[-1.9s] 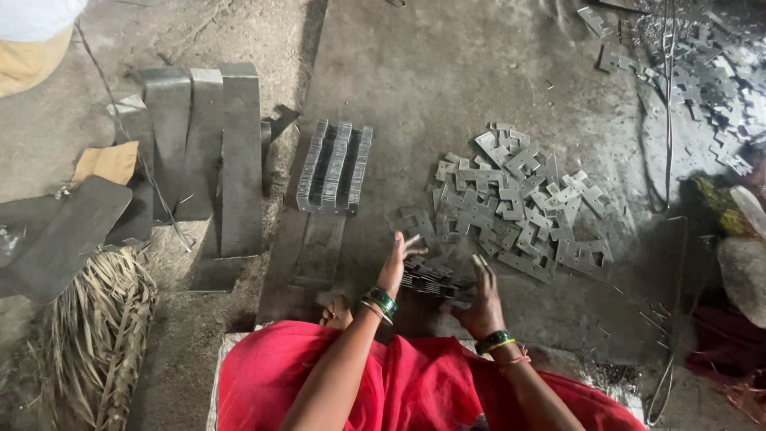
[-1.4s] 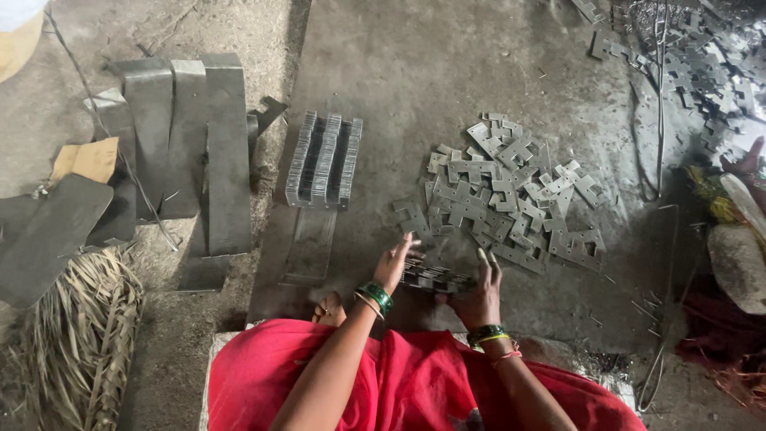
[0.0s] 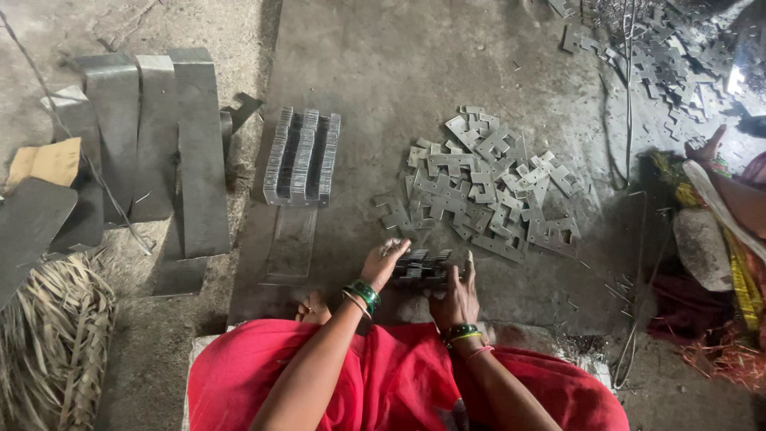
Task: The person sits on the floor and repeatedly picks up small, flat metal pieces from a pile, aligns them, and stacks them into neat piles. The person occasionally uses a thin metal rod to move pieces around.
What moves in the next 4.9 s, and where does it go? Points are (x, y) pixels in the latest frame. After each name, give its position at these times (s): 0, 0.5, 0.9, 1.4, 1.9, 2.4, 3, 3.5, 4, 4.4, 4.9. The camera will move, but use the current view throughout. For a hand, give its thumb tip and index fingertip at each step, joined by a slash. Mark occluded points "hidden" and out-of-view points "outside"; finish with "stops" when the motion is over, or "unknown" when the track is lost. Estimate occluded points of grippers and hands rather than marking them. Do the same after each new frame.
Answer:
left hand: (405, 244)/(408, 248) (417, 258)/(410, 251) (419, 256)/(411, 249) (419, 255)/(410, 249) (424, 258)/(409, 252) (421, 261)/(411, 255) (420, 258)/(417, 242) (414, 264)/(427, 256) (414, 263)/(422, 259) (415, 275)/(417, 268) (422, 275)/(422, 269)
right hand: (424, 292)/(447, 264) (420, 288)/(446, 259) (422, 287)/(451, 262) (421, 290)/(451, 272) (420, 290)/(450, 271) (423, 291)/(440, 264) (428, 295)/(440, 276) (426, 298)/(439, 274) (425, 298)/(452, 264) (426, 296)/(453, 240) (428, 291)/(441, 253)

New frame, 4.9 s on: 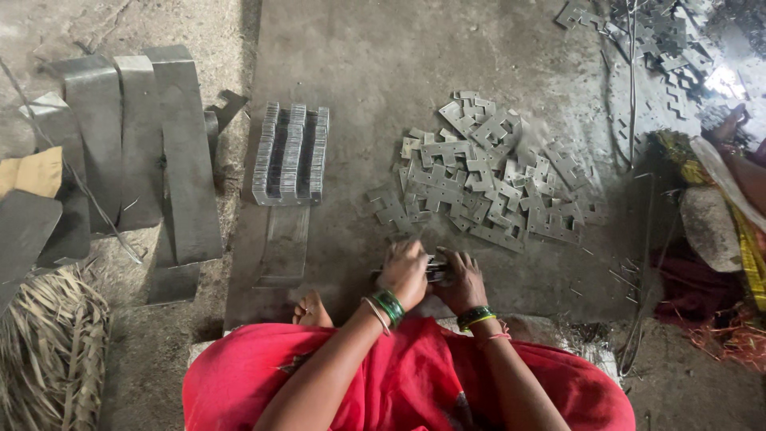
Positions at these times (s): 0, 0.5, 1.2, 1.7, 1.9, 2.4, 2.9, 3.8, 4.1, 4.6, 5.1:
bundle of E-shaped metal plates: (436, 271) (413, 270) (418, 271) (412, 274) (396, 235) (279, 232) (280, 215) hidden hidden hidden hidden
second bundle of E-shaped metal plates: hidden hidden hidden hidden hidden hidden hidden (375, 243) (385, 231) (368, 230) (364, 232)
left hand: (421, 272)/(422, 265) (349, 216)/(365, 224) (389, 240)/(402, 233) (359, 224)/(370, 232) (392, 266)/(393, 268) (374, 249)/(378, 251) (333, 219)/(339, 223) (356, 224)/(353, 201) (367, 230)/(373, 221) (359, 225)/(361, 208) (356, 212)/(347, 214)
right hand: (428, 287)/(440, 248) (426, 286)/(441, 257) (423, 293)/(433, 251) (419, 292)/(431, 262) (390, 274)/(407, 243) (282, 255)/(273, 213) (336, 223)/(333, 187) (419, 246)/(416, 220) (431, 210)/(441, 178) (438, 214)/(454, 210) (434, 185)/(438, 176)

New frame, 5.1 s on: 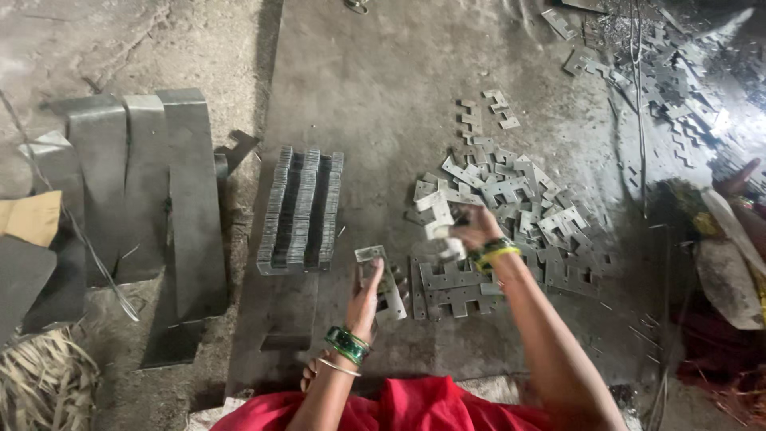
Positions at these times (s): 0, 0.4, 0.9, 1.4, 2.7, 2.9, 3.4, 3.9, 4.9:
second bundle of E-shaped metal plates: (382, 284) (394, 294) (391, 284) (391, 277) (396, 296) (397, 296) (394, 300) (397, 293) (402, 292)
left hand: (375, 265)/(361, 262) (387, 286)/(385, 259) (409, 285)/(393, 260) (408, 287)/(388, 262) (400, 271)/(391, 265) (404, 271)/(397, 272) (394, 269)/(395, 267) (385, 268)/(399, 261) (378, 264)/(400, 260)
right hand: (449, 229)/(453, 219) (485, 260)/(504, 257) (464, 264)/(463, 255) (448, 284)/(442, 277) (467, 273)/(452, 247) (467, 259)/(456, 251) (457, 280)/(436, 260) (463, 301)/(453, 282) (488, 264)/(501, 246)

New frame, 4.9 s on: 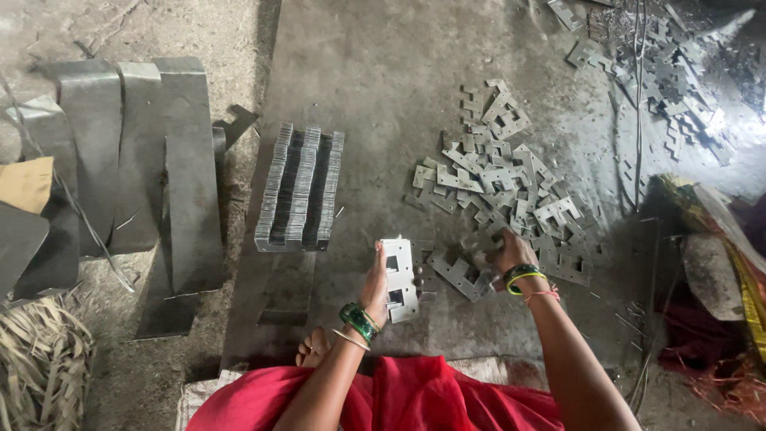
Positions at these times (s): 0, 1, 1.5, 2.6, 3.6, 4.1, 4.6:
left hand: (377, 249)/(399, 247) (377, 246)/(402, 255) (375, 253)/(387, 243) (372, 246)/(409, 257) (368, 249)/(377, 243) (363, 243)/(400, 253) (366, 246)/(397, 250)
right hand: (484, 256)/(498, 239) (472, 259)/(471, 247) (459, 276)/(452, 256) (508, 269)/(520, 260) (486, 251)/(486, 245) (452, 284)/(474, 267) (475, 289)/(492, 290)

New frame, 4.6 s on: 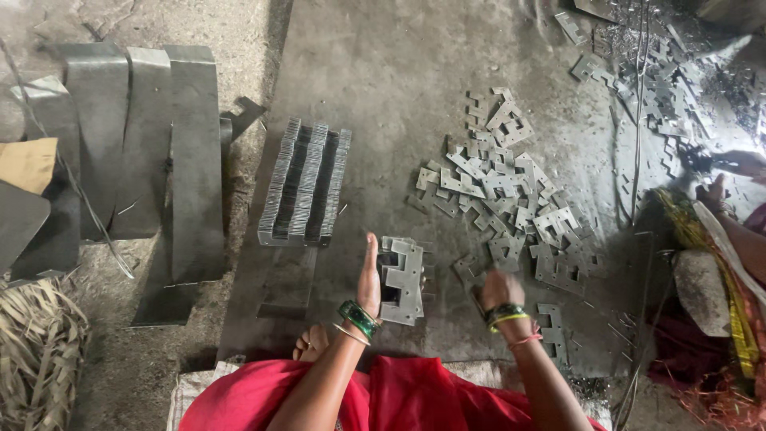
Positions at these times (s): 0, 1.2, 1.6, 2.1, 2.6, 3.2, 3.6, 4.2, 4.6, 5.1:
second bundle of E-shaped metal plates: (401, 280) (391, 279) (399, 284) (398, 281) (395, 276) (398, 280) (405, 285) (418, 296) (422, 306) (408, 303)
E-shaped metal plate: hidden hidden hidden hidden hidden hidden hidden (469, 302) (512, 290) (512, 290)
left hand: (369, 238)/(399, 243) (382, 247)/(391, 236) (385, 252)/(397, 243) (395, 252)/(405, 247) (381, 246)/(410, 255) (386, 249)/(406, 249) (421, 287)/(411, 278) (407, 312)/(410, 288) (399, 314)/(409, 299) (408, 316)/(397, 287)
right hand: (473, 285)/(489, 287) (447, 280)/(451, 265) (494, 268)/(512, 258) (482, 262)/(479, 245) (507, 258)/(491, 236) (451, 256)/(455, 234) (469, 309)/(468, 283) (470, 316)/(480, 290) (461, 326)/(465, 285) (409, 326)/(423, 293)

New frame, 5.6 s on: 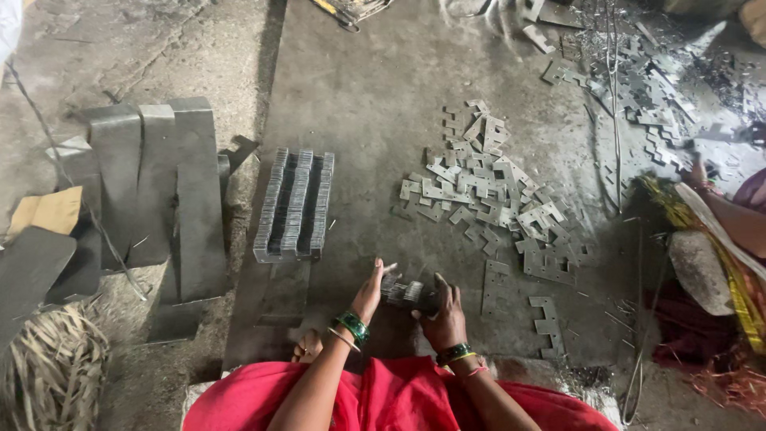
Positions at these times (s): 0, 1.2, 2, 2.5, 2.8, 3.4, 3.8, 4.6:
second bundle of E-shaped metal plates: (409, 293) (427, 301) (297, 269) (289, 265) stops
small bunch of E-shaped metal plates: hidden hidden hidden hidden (406, 291) (403, 260) (393, 254) (381, 258)
left hand: (377, 265)/(391, 266) (408, 298)/(417, 283) (285, 273)/(300, 248) (406, 271)/(402, 271) (395, 252)/(419, 269) (391, 239)/(414, 242) (376, 231)/(402, 232) (376, 234)/(383, 231)
right hand: (414, 312)/(437, 273) (449, 326)/(465, 284) (486, 298)/(498, 282) (491, 295)/(496, 289) (497, 288)/(491, 277) (536, 259)/(544, 254) (479, 270)/(487, 261) (444, 282)/(432, 259)

